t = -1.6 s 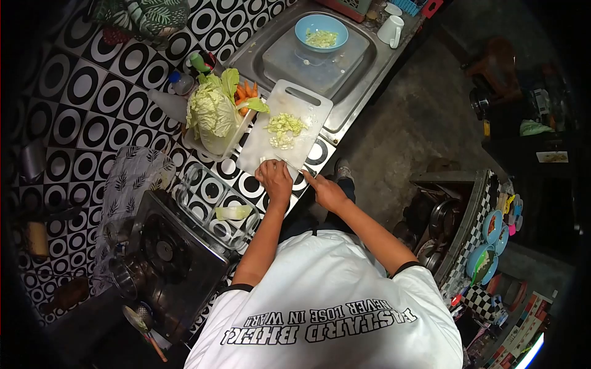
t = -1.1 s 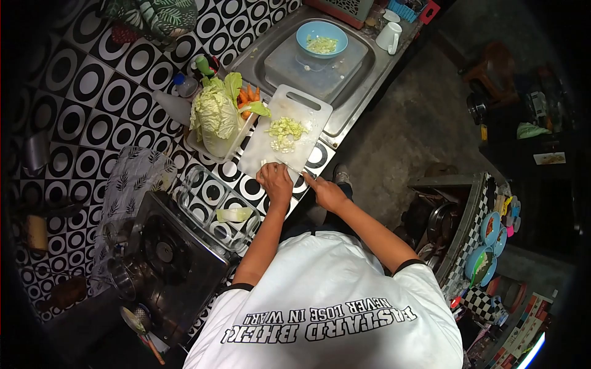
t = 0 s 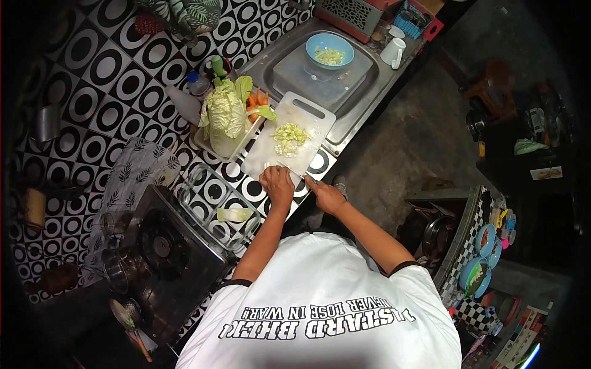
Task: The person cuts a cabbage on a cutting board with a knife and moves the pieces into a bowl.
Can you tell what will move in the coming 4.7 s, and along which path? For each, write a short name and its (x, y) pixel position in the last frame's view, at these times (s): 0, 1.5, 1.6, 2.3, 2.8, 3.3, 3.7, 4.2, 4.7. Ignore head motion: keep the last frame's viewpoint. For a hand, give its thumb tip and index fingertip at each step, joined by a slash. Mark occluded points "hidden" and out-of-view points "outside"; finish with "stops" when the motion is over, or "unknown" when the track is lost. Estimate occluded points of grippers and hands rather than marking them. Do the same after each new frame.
kitchen knife: (298, 175) (287, 168) (287, 167) (298, 171) (299, 173) (300, 178) (298, 179) stops
right hand: (321, 197)/(305, 176) (306, 185)/(292, 166) (306, 184)/(292, 165) (315, 187)/(303, 169) (319, 192)/(308, 174) (319, 192)/(307, 177) (317, 193)/(306, 178) (317, 194)/(303, 175) (313, 193)/(301, 176)

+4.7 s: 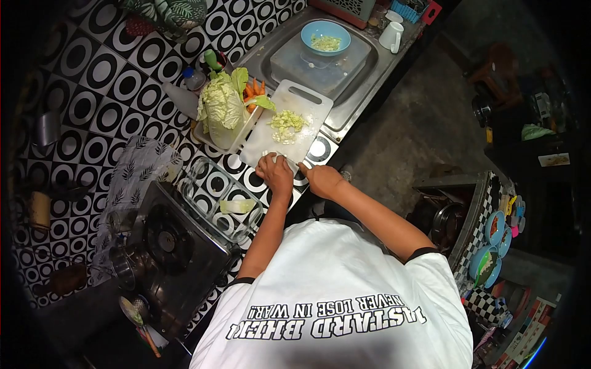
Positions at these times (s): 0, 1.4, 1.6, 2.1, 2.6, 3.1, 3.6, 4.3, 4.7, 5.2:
kitchen knife: (295, 164) (297, 163) (297, 163) (298, 164) (294, 162) (292, 160) (285, 155) (295, 154) (292, 159) (293, 163)
right hand: (314, 180)/(302, 163) (322, 184)/(304, 164) (323, 184)/(304, 163) (322, 184)/(303, 164) (316, 179)/(298, 159) (312, 177)/(295, 159) (305, 171)/(287, 153) (310, 170)/(299, 154) (307, 173)/(299, 160) (308, 177)/(301, 163)

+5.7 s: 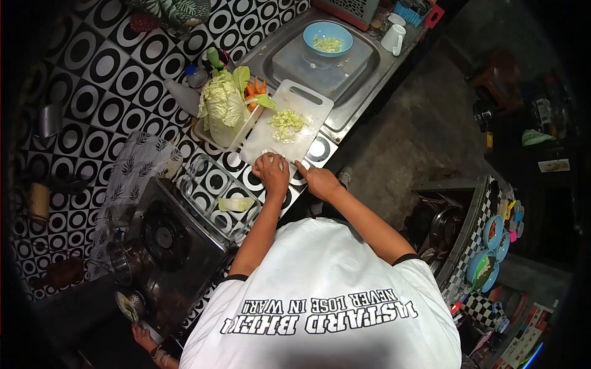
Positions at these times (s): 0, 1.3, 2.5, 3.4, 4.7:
kitchen knife: (292, 162) (292, 162) (285, 151) (294, 166) (295, 171)
left hand: (283, 161)/(281, 159) (283, 161)/(281, 159) (283, 160)/(279, 158) (281, 160)/(277, 155) (270, 170)/(266, 162)
right hand: (310, 179)/(298, 162) (313, 182)/(297, 162) (306, 170)/(291, 150) (313, 186)/(301, 166) (322, 185)/(305, 171)

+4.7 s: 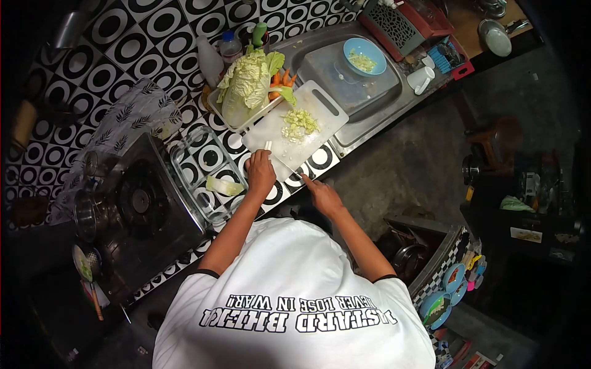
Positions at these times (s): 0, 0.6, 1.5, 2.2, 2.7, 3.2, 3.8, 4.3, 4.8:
kitchen knife: (294, 172) (304, 153) (319, 137) (311, 151) (313, 163) (304, 174) (297, 174) stops
pale cabbage stem piece: (267, 149) (275, 147) (278, 128) (270, 148) (282, 159) (282, 160) (282, 158) stops
left hand: (270, 163)/(270, 154) (281, 163)/(285, 151) (277, 139)/(281, 124) (272, 152)/(269, 144) (284, 164)/(284, 156) stops
right hand: (316, 192)/(303, 175) (324, 172)/(314, 154) (337, 148)/(329, 135) (330, 163)/(324, 153) (330, 180)/(325, 168) (314, 194)/(314, 181) (306, 195)/(305, 180) stops

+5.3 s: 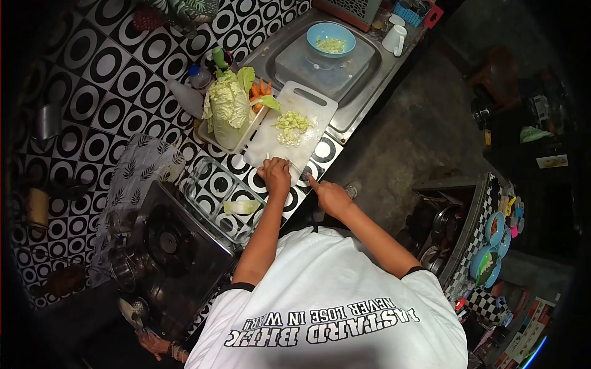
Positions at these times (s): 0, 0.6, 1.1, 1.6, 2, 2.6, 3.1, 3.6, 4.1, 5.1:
kitchen knife: (301, 173) (298, 171) (300, 170) (299, 174) (300, 174) (302, 173) (291, 161) (294, 161) (295, 166) (298, 173)
right hand: (325, 196)/(309, 174) (315, 188)/(306, 173) (318, 189)/(305, 170) (320, 193)/(307, 174) (322, 195)/(308, 174) (327, 197)/(310, 174) (315, 183)/(298, 161) (316, 178)/(301, 160) (314, 181)/(299, 165) (317, 189)/(304, 172)

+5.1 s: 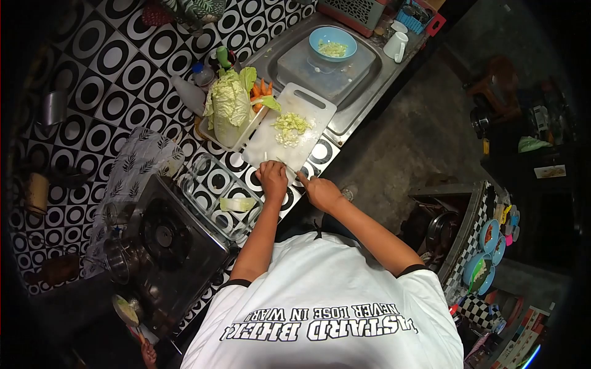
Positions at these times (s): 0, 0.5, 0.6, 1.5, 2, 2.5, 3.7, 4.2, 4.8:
right hand: (313, 190)/(300, 172) (315, 192)/(300, 173) (315, 192)/(301, 173) (318, 196)/(303, 175) (324, 192)/(306, 172) (327, 181)/(305, 166) (323, 178)/(303, 164) (319, 179)/(299, 163) (314, 177)/(293, 161)

